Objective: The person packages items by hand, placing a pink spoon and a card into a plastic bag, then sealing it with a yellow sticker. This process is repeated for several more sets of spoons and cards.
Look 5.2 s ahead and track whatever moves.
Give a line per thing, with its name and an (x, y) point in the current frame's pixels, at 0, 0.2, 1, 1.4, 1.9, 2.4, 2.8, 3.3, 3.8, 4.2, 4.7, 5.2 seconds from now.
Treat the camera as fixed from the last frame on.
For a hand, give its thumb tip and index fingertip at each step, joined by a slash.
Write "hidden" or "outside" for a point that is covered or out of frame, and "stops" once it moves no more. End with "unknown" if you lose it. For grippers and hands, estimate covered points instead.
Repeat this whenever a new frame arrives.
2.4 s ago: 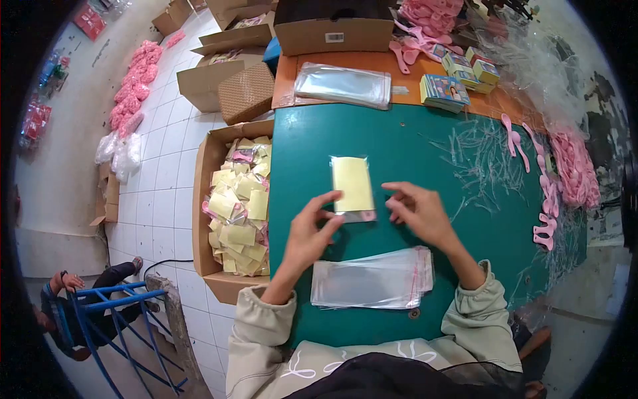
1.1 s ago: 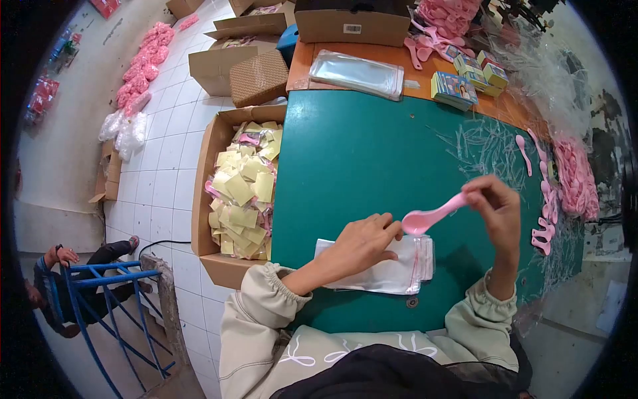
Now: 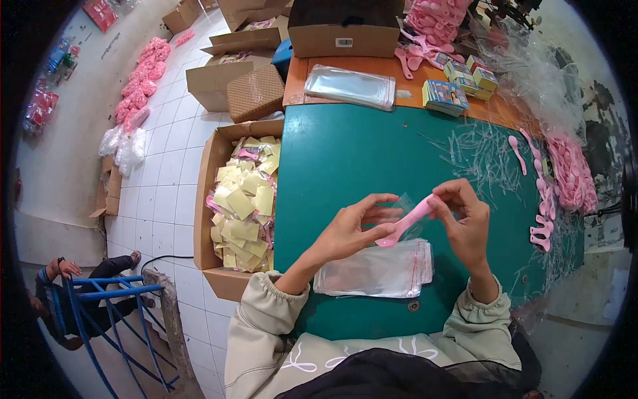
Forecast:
pink plastic spoon: (407, 221) (411, 206) (361, 212) (370, 224) (378, 250) (387, 226) (384, 186) hidden hidden hidden (383, 204) (385, 198)
clear plastic bag: (384, 221) (390, 213) (376, 182) (391, 205) (391, 237) (392, 213) (373, 173) (368, 168) (370, 176) (379, 179) (378, 189) (378, 185)
picture card with yellow back: hidden hidden (450, 91) (419, 195) (397, 227) (385, 207) (373, 156) (371, 152) (370, 164) (382, 170) stops
left hand: (392, 222)/(395, 197) (388, 209)/(396, 213) (362, 176)/(378, 180) (376, 196)/(382, 198) (389, 232)/(391, 194) (359, 224)/(359, 183) (362, 210)/(354, 182) (329, 201)/(328, 185) (347, 191)/(344, 178) (363, 203)/(352, 169) (359, 202)/(368, 189) (365, 207)/(373, 203)
right hand: (429, 201)/(437, 195) (439, 184)/(442, 179) (466, 88)/(470, 90) (438, 196)/(436, 184) (404, 235)/(408, 228) (410, 213)/(418, 212) (395, 215)/(391, 193) (359, 215)/(364, 203) (363, 219)/(367, 212) (371, 231)/(374, 225) (504, 165)/(509, 163) (377, 232)/(378, 217)

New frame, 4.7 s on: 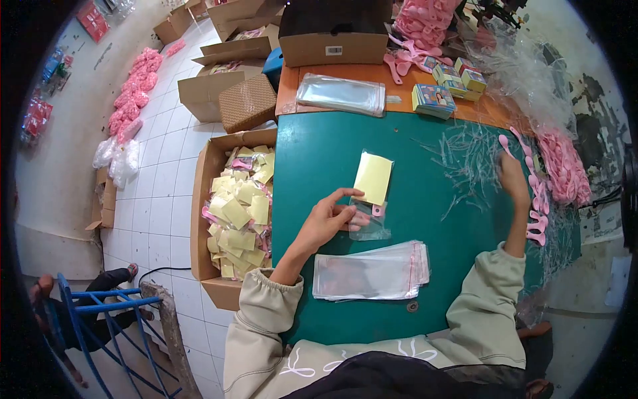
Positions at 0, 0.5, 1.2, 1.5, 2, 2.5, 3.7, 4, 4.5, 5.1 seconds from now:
pink plastic spoon: (377, 208) (379, 202) (381, 192) (378, 200) (381, 201) (379, 201) hidden hidden hidden hidden
clear plastic bag: (372, 194) (372, 190) (369, 190) (367, 191) (360, 181) (358, 183) hidden hidden hidden hidden
picture card with yellow back: (373, 178) (373, 179) (363, 171) (361, 175) (359, 178) (358, 179) hidden hidden hidden hidden
pink plastic spoon: (506, 148) (506, 148) (506, 148) (506, 148) (506, 148) (506, 148) (501, 155) (494, 151) (502, 136) (420, 182)
clear plastic bag: hidden hidden hidden hidden hidden hidden (377, 272) (372, 273) (383, 233) (381, 221)
left hand: (354, 207)/(362, 194) (359, 212)/(367, 207) (357, 205)/(365, 200) (349, 209)/(357, 201) (359, 215)/(353, 211) (355, 210)/(344, 203) (374, 254)/(373, 241) (391, 255)/(388, 245) (380, 234)/(373, 223) (381, 209)/(379, 194)
right hand: (495, 164)/(500, 161) (373, 236)/(373, 221) (459, 184)/(465, 151) (388, 210)/(389, 201) (387, 196)/(387, 200) (384, 193)/(386, 189) (503, 156)/(509, 161) (505, 152)/(509, 154) (510, 145)/(512, 142) (445, 157)/(448, 153)

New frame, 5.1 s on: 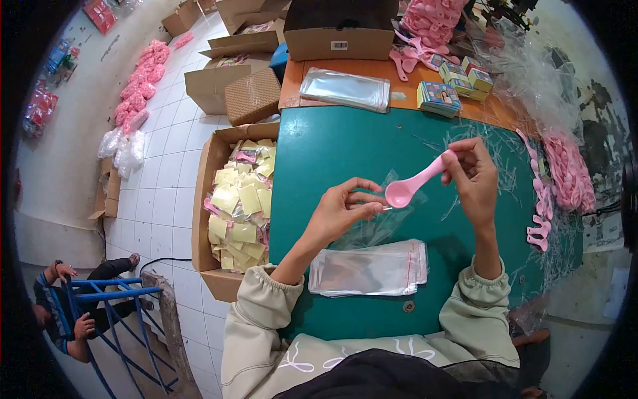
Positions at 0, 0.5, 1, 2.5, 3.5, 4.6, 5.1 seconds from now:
pink plastic spoon: (420, 180) (392, 192) (348, 205) (352, 224) (367, 210) hidden hidden
clear plastic bag: (379, 217) (382, 203) (368, 182) (377, 197) (375, 196) (359, 174) (355, 184)
picture card with yellow back: hidden hidden (438, 94) (417, 168) (372, 190) (356, 159) (354, 171)
left hand: (379, 205)/(378, 190) (375, 192)/(386, 194) (347, 171)/(363, 176) (360, 190)/(370, 191) (345, 211)/(345, 178) (348, 206)/(339, 180) (351, 204)/(338, 173)
right hand: (446, 155)/(450, 151) (429, 178)/(422, 172) (451, 90)/(463, 95) (439, 175)/(437, 163) (399, 194)/(406, 189) (366, 222)/(367, 213) (364, 241)/(367, 231)

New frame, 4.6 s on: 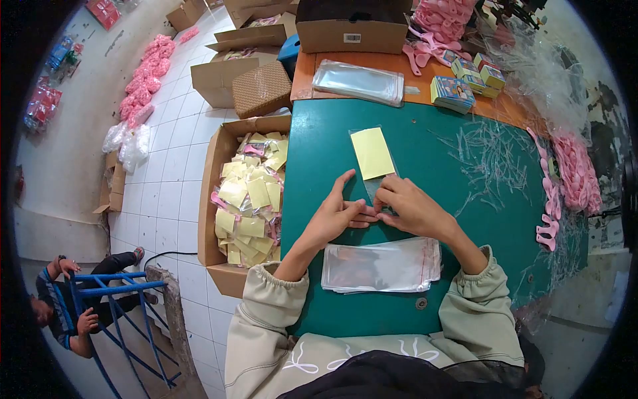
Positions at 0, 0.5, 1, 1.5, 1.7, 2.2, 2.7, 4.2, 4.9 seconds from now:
clear plastic bag: (375, 168) (372, 178) (374, 184) (377, 183) (373, 176) (373, 175) (321, 176) hidden hidden
picture card with yellow back: (372, 153) (370, 165) (371, 164) (374, 169) (373, 171) (372, 171) (321, 170) hidden hidden
pink plastic spoon: hidden hidden hidden hidden hidden hidden hidden (424, 204) (444, 184)
left hand: (363, 200)/(353, 174) (366, 199)/(353, 167) (366, 200)/(374, 196) (364, 212)/(365, 202) (364, 210)/(360, 206) (366, 201)/(358, 194) (309, 205)/(305, 185) (227, 229)/(224, 224) (399, 246)/(398, 232)
right hand: (382, 217)/(383, 207) (380, 237)/(383, 226) (472, 159)/(468, 136) (398, 206)/(398, 196) (397, 203)/(397, 197) (396, 190)/(398, 188) (499, 188)/(491, 178) (524, 157)/(522, 147) (445, 174)/(438, 160)

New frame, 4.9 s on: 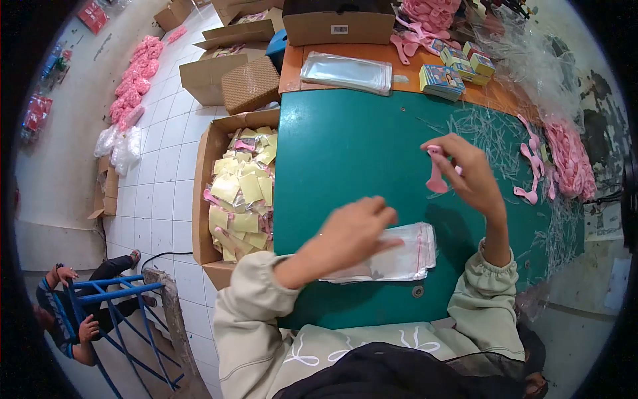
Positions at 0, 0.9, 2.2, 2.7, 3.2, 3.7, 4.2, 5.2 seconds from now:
pink plastic spoon: (436, 171) (436, 182) (378, 182) (367, 168) (373, 181) (372, 194) (385, 199) (381, 167)
clear plastic bag: (379, 255) (382, 208) (389, 162) (383, 153) (390, 161) (396, 180) (396, 185) (388, 157)
picture card with yellow back: hidden hidden (442, 78) (441, 82) (437, 132) (421, 167) (402, 179) (374, 150)
left hand: (392, 233)/(391, 219) (386, 196)/(378, 182) (370, 147)/(385, 151) (355, 140)/(374, 145) (371, 149)/(384, 153) (380, 170)/(382, 169) (393, 177)/(396, 156) (352, 156)/(352, 156)
right hand: (436, 159)/(428, 145) (458, 161)/(463, 149) (455, 71)/(463, 76) (461, 84)/(458, 75) (460, 132)/(454, 118) (451, 151)/(442, 143) (424, 185)/(421, 173) (412, 155)/(405, 150)

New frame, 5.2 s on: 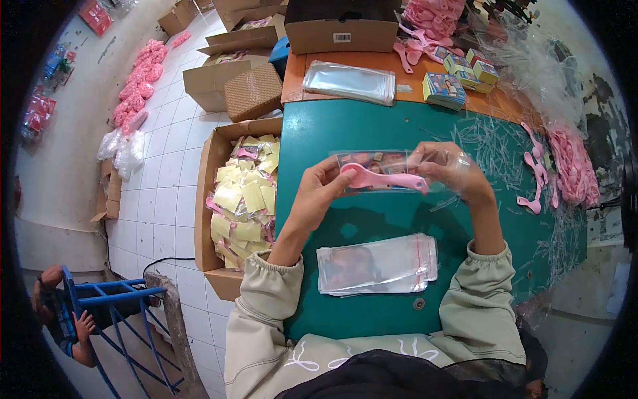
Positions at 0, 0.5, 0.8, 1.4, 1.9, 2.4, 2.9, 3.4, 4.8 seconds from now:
pink plastic spoon: (384, 180) (377, 139) (372, 177) (372, 182) (372, 185) (380, 183) (381, 186) (382, 189) hidden
clear plastic bag: (391, 172) (391, 147) (365, 165) (366, 167) (366, 171) (372, 173) (368, 165) (370, 167) hidden
picture card with yellow back: (377, 165) (383, 138) (367, 149) (366, 156) (365, 156) (370, 156) (368, 159) (370, 162) hidden
left hand: (354, 170)/(354, 169) (347, 168)/(332, 148) (353, 196)/(344, 168) (353, 197)/(345, 168) (356, 202)/(367, 181) (358, 206)/(363, 190) (360, 192)/(356, 190) (358, 187)/(352, 182) (255, 157)/(234, 156)
right hand: (415, 170)/(408, 165) (402, 170)/(399, 147) (378, 209)/(377, 192) (361, 219)/(363, 211) (512, 149)/(513, 141) (393, 198)/(396, 190) (390, 180)/(390, 182) (389, 177)/(393, 174) (395, 178)/(390, 174)

